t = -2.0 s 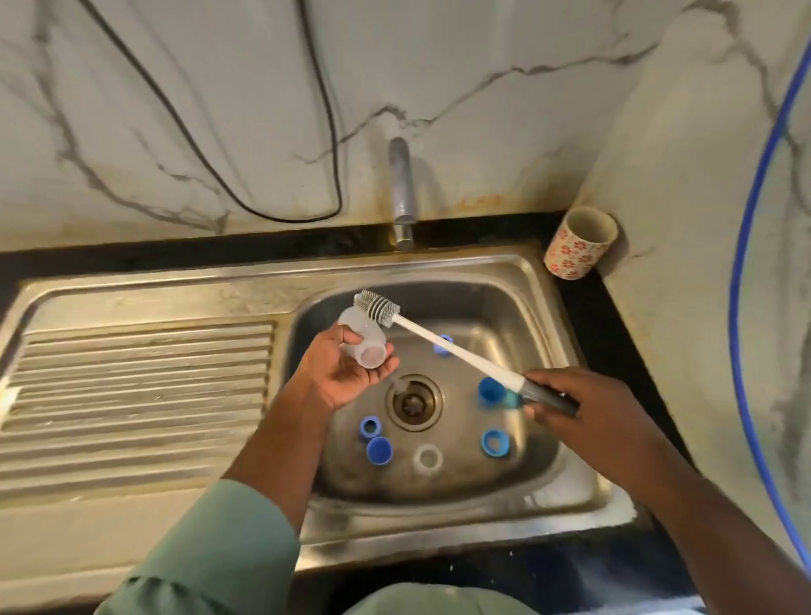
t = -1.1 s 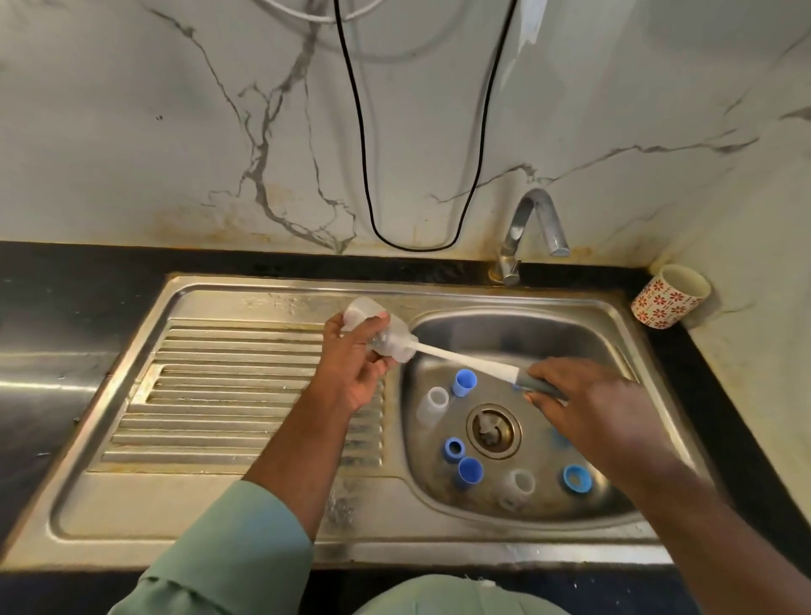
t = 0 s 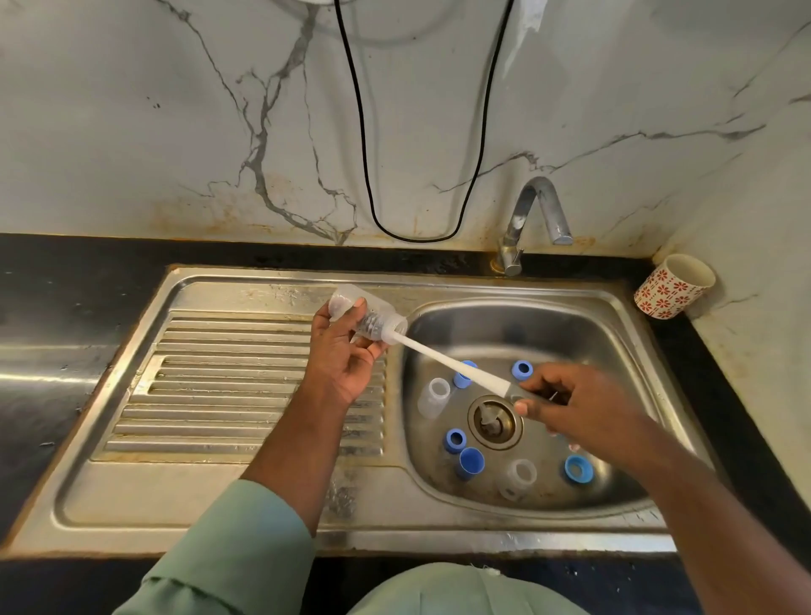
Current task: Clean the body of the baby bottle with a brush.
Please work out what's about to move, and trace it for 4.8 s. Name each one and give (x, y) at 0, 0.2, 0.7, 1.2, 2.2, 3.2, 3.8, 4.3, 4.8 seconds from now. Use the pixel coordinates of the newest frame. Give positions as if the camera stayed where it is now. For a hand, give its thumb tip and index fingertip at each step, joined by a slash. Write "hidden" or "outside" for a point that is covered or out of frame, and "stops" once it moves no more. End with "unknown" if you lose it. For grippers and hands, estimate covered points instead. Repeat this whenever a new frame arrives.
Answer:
translucent baby bottle: (367, 314) (376, 318) (378, 313) (398, 314) (355, 314) (356, 318) (379, 313) (381, 302) (378, 321)
white and grey bottle brush: (461, 368) (469, 365) (475, 365) (505, 366) (449, 381) (453, 376) (488, 359) (474, 355) (481, 366)
left hand: (372, 308)/(348, 296) (379, 312)/(355, 299) (384, 305)/(358, 292) (402, 311)/(378, 292) (358, 314)/(339, 287) (333, 284)/(343, 275) (343, 257)/(366, 275) (346, 251)/(359, 279) (350, 269)/(365, 285)
right hand: (515, 405)/(524, 402) (517, 396)/(524, 393) (524, 400)/(528, 395) (548, 398)/(548, 398) (493, 407)/(481, 415) (496, 404)/(485, 406) (542, 377)/(536, 377) (514, 380)/(501, 377) (535, 393)/(522, 386)

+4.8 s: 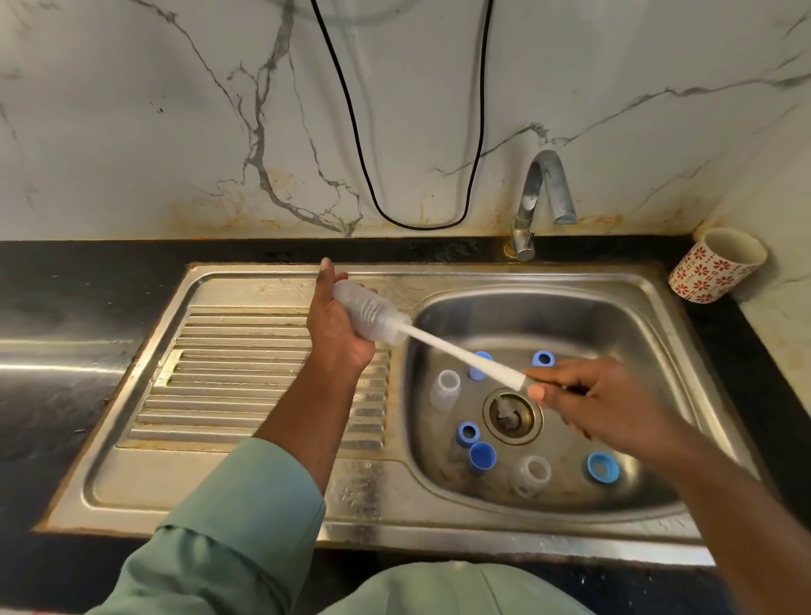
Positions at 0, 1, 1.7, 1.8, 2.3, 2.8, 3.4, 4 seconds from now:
translucent baby bottle: (371, 313) (365, 324) (372, 334) (377, 338) (320, 293) (371, 306) (333, 317) (331, 287)
white and grey bottle brush: (471, 359) (457, 376) (479, 363) (489, 355) (421, 395) (505, 280) (448, 381) (442, 330)
left hand: (339, 261)/(358, 277) (334, 266)/(341, 297) (350, 277)/(353, 301) (360, 283)/(370, 305) (296, 253)/(297, 264) (361, 271)/(358, 270) (291, 295)/(297, 290) (305, 254)/(293, 254)
right hand: (529, 389)/(515, 381) (513, 407)/(497, 396) (556, 403)/(540, 367) (573, 362)/(559, 342) (461, 446)/(443, 455) (596, 252)/(585, 232) (495, 428)/(501, 448) (504, 361)/(508, 374)

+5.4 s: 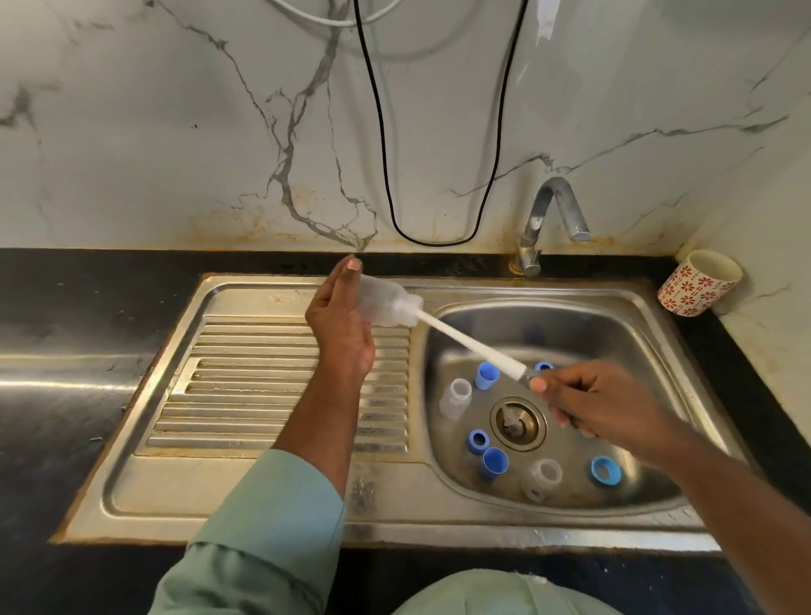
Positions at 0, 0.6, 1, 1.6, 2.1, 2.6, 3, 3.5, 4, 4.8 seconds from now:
translucent baby bottle: (383, 303) (382, 310) (388, 308) (393, 300) (388, 309) (392, 311) (400, 316) (388, 313) (398, 311) (376, 312)
white and grey bottle brush: (479, 347) (489, 344) (491, 345) (487, 351) (476, 370) (488, 365) (489, 364) (500, 353) (497, 349) (512, 355)
left hand: (360, 265)/(355, 263) (365, 273)/(345, 267) (363, 265)/(341, 276) (368, 286)/(376, 285) (368, 288)/(372, 294) (375, 289)/(376, 295) (379, 288)/(386, 301) (369, 290)/(375, 300) (379, 291)/(382, 301) (356, 289)/(360, 308)
right hand: (531, 382)/(542, 415) (539, 369)/(549, 400) (547, 374)/(544, 403) (538, 375)/(558, 414) (530, 392)/(537, 429) (539, 387)/(558, 423) (550, 387)/(567, 419) (559, 390)/(554, 387) (547, 384)/(548, 388) (572, 391)/(568, 369)

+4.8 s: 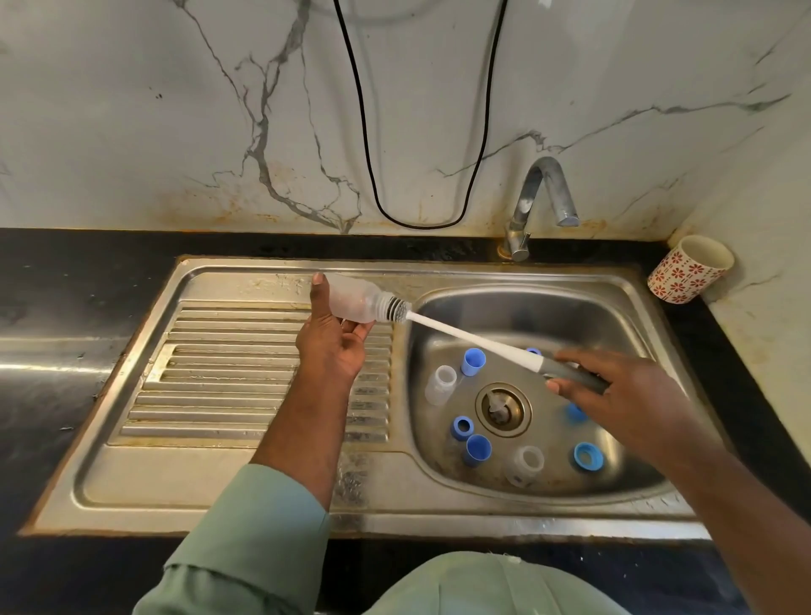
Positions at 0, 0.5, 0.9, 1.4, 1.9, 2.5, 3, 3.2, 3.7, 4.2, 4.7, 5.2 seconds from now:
translucent baby bottle: (355, 299) (346, 299) (351, 304) (350, 303) (337, 296) (329, 272) (304, 271) (312, 274) (329, 282) (324, 285) (361, 279) (365, 282)
white and grey bottle brush: (493, 346) (494, 350) (497, 363) (483, 362) (467, 366) (462, 353) (477, 337) (477, 315) (435, 324) (430, 323) (476, 303) (446, 323)
left hand: (333, 276)/(339, 294) (325, 277)/(330, 296) (330, 275)/(333, 293) (328, 276)/(330, 296) (314, 270)/(320, 288) (316, 257)/(271, 252) (286, 259)/(270, 280) (294, 261)/(285, 274) (335, 272)/(313, 272) (329, 278)/(306, 279) (355, 275)/(361, 281) (396, 307)/(356, 262)
right hand: (552, 384)/(550, 361) (553, 380)/(555, 394) (556, 383)/(569, 411) (545, 407)/(540, 382) (509, 431)/(521, 399) (501, 398)/(513, 378) (519, 354)/(494, 387) (506, 367)/(488, 332) (463, 357)/(449, 317) (461, 358)/(440, 325) (509, 350)/(497, 297) (479, 354)/(459, 342)

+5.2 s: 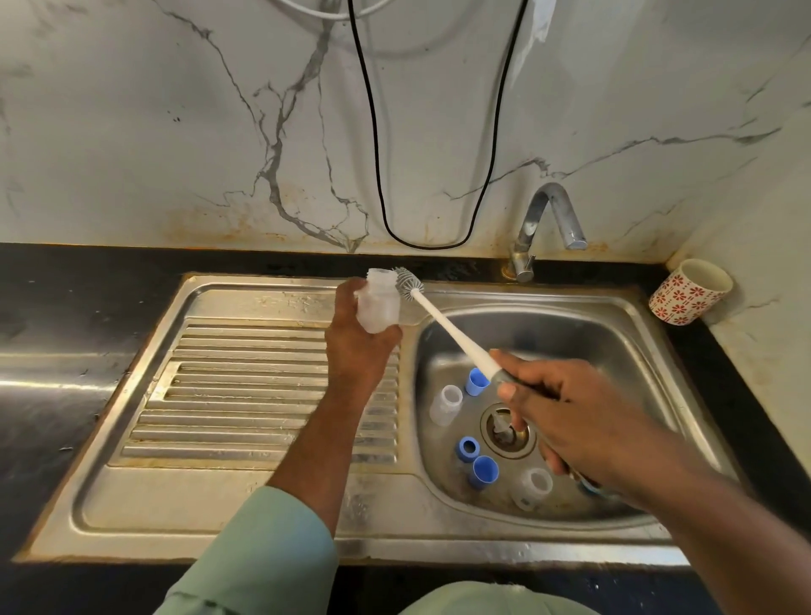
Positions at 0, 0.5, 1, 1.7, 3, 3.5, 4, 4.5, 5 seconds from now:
translucent baby bottle: (378, 302) (390, 317) (397, 320) (433, 320) (383, 319) (397, 316) (438, 317) (446, 323) (458, 323)
white and grey bottle brush: (465, 344) (473, 359) (471, 362) (481, 354) (438, 343) (466, 351) (535, 347) (575, 338) (581, 341)
left hand: (409, 327)/(370, 282) (415, 340)/(383, 293) (411, 342)/(378, 296) (426, 342)/(415, 286) (371, 335)/(377, 291) (380, 327)/(391, 285) (418, 334)/(426, 284) (427, 343)/(437, 294) (437, 337)/(452, 294)
right hand: (498, 375)/(477, 363) (502, 379)/(481, 361) (497, 382)/(479, 367) (495, 363)/(482, 348) (467, 387)/(452, 349) (507, 395)/(484, 346) (576, 395)/(552, 331) (622, 355)/(590, 315) (621, 353)/(593, 337)

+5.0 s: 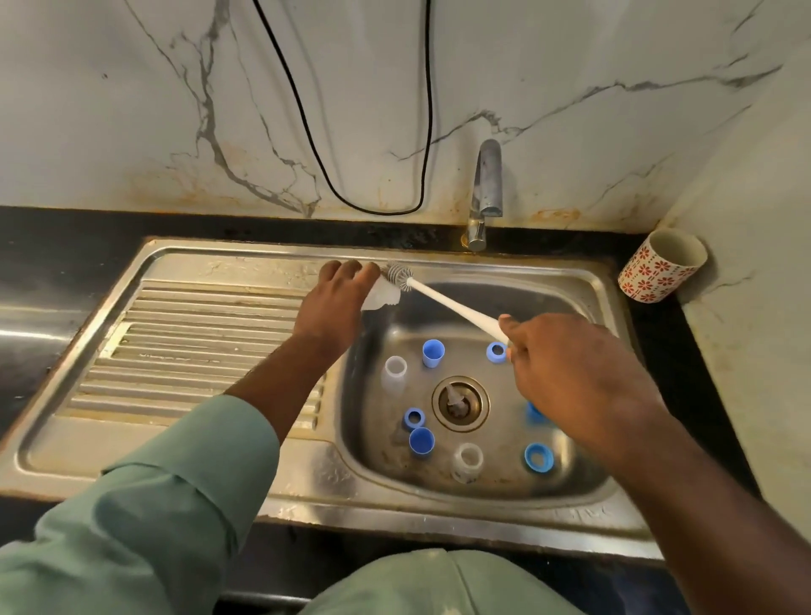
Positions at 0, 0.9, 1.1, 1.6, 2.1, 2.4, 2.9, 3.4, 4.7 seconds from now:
translucent baby bottle: (379, 294) (383, 283) (377, 278) (400, 278) (376, 268) (382, 276) (382, 298) (364, 266) (372, 262)
white and grey bottle brush: (475, 317) (489, 303) (488, 324) (496, 308) (480, 307) (464, 310) (465, 320) (440, 348) (431, 328)
left hand: (355, 308)/(374, 263) (402, 307)/(377, 262) (387, 289)/(385, 265) (396, 264)/(408, 273) (398, 270)/(378, 250) (396, 269)/(375, 254) (393, 284)/(378, 275) (373, 255)/(361, 257) (365, 246)/(370, 256)
right hand: (511, 332)/(492, 313) (521, 329)/(511, 313) (518, 352)/(509, 330) (525, 331)/(512, 322) (512, 327)/(503, 330) (496, 330)/(482, 322) (500, 348)/(488, 309) (457, 391)/(448, 359) (450, 373)/(442, 355)

